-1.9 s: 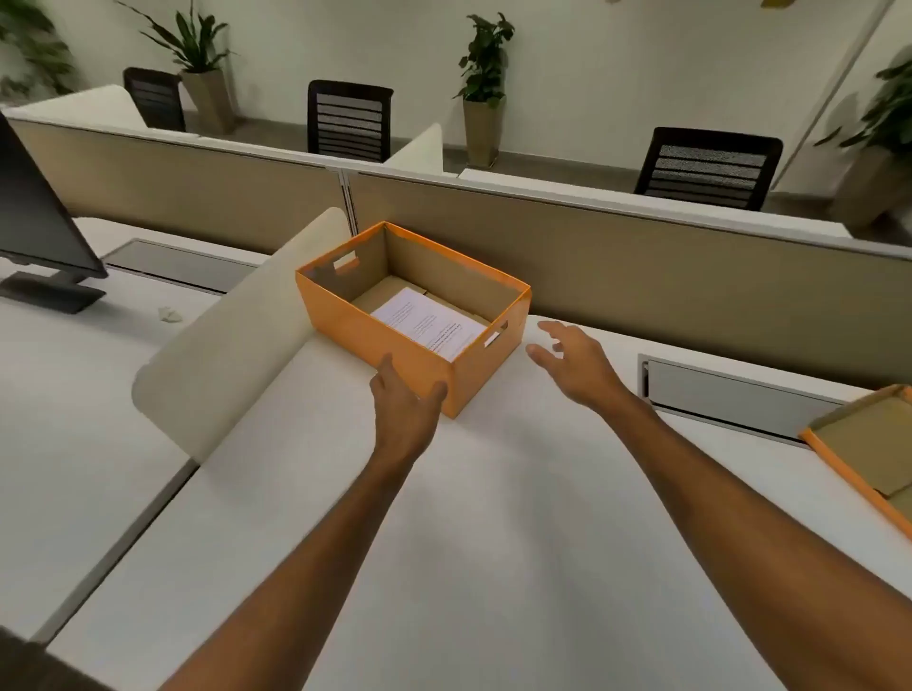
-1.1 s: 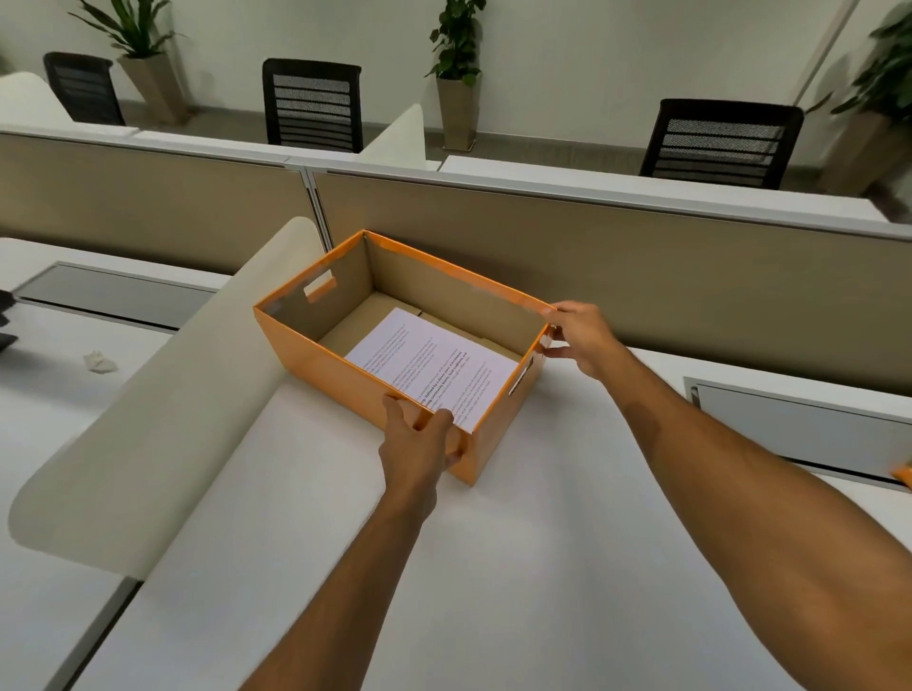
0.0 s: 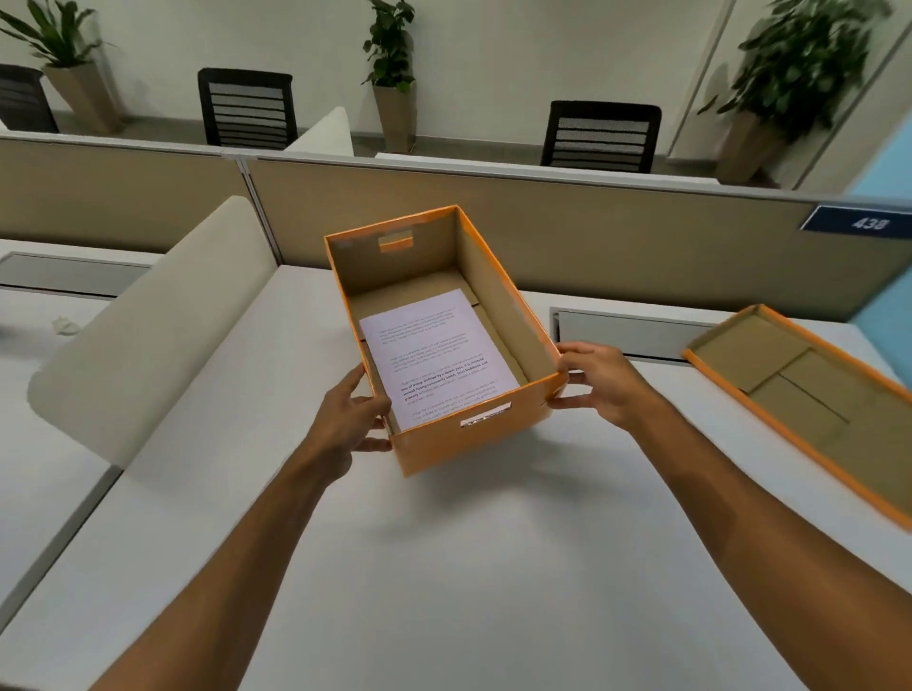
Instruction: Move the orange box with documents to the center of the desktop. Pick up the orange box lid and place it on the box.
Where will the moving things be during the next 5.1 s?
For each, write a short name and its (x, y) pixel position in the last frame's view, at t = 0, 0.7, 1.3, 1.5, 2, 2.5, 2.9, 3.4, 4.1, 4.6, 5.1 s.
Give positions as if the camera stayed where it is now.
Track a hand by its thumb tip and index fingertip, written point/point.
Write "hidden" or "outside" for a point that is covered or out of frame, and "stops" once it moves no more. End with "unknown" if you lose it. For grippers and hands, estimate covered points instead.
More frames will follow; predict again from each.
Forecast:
orange cardboard box with documents: (445, 342) (584, 477) (596, 508) (602, 510) (594, 509) (573, 491) stops
glossy orange box lid: (809, 405) (809, 405) (809, 405) (809, 405) (809, 405) (809, 405) (809, 405) (809, 405) (740, 395) (743, 337) (730, 310)
left hand: (401, 395)/(373, 359) (511, 545)/(493, 482) (525, 585)/(507, 513) (532, 590)/(514, 516) (535, 595)/(508, 532) (605, 560)/(576, 510) (780, 526)/(765, 500) (897, 484)/(877, 472) (854, 459)/(830, 453) (881, 414)/(834, 413) (805, 403)/(775, 388)
right hand: (557, 367)/(546, 354) (721, 586)/(708, 538) (743, 649)/(733, 590) (750, 661)/(744, 594) (765, 653)/(752, 598) (825, 643)/(829, 609) outside outside (886, 489)/(884, 472) outside outside

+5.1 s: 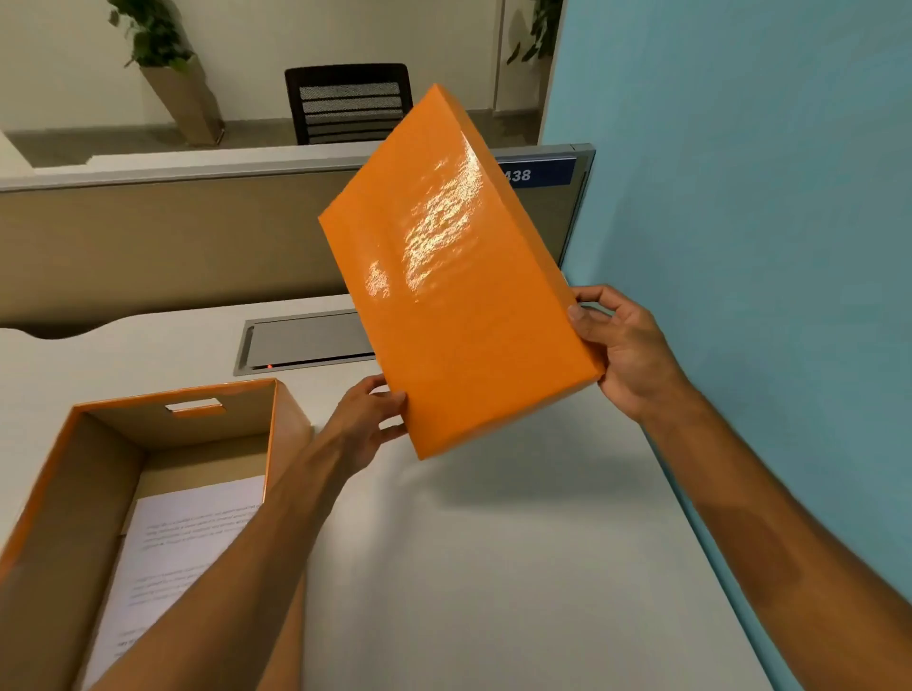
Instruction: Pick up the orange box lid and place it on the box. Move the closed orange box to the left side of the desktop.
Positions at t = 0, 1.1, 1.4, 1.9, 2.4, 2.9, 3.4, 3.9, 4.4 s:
glossy orange box lid: (456, 278) (205, 430) (136, 522) (132, 574) (151, 564) (165, 556) (207, 555) (213, 560) (201, 560)
left hand: (401, 396)/(395, 380) outside outside outside outside outside (5, 470)/(42, 479) (37, 441)/(54, 460) (15, 490)/(28, 476)
right hand: (569, 307)/(568, 298) (281, 499)/(318, 472) (200, 597)/(247, 553) (195, 655)/(221, 620) (217, 655)/(249, 609) (241, 569)/(256, 553) (250, 424)/(265, 431) (258, 401)/(265, 422) (245, 441)/(264, 438)

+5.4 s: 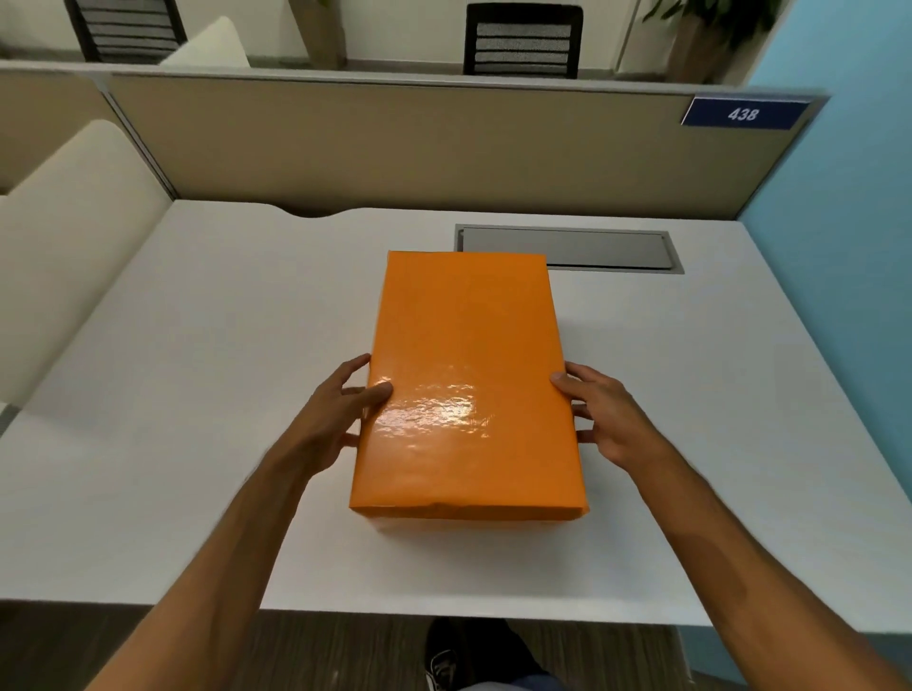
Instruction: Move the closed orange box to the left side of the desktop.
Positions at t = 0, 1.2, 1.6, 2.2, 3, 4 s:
orange cardboard box with documents: (469, 519) (405, 456) (287, 411) (113, 326) (102, 291) (90, 289)
glossy orange box lid: (467, 378) (378, 317) (272, 283) (129, 228) (110, 199) (97, 189)
left hand: (392, 383)/(374, 357) (297, 342)/(276, 318) (202, 314)/(188, 291) (96, 252)/(99, 238) (78, 223)/(82, 213) (202, 205)/(203, 174)
right hand: (552, 373)/(552, 364) (461, 326)/(476, 290) (366, 296)/(389, 264) (231, 254)/(270, 232) (193, 224)/(229, 207) (310, 209)/(321, 197)

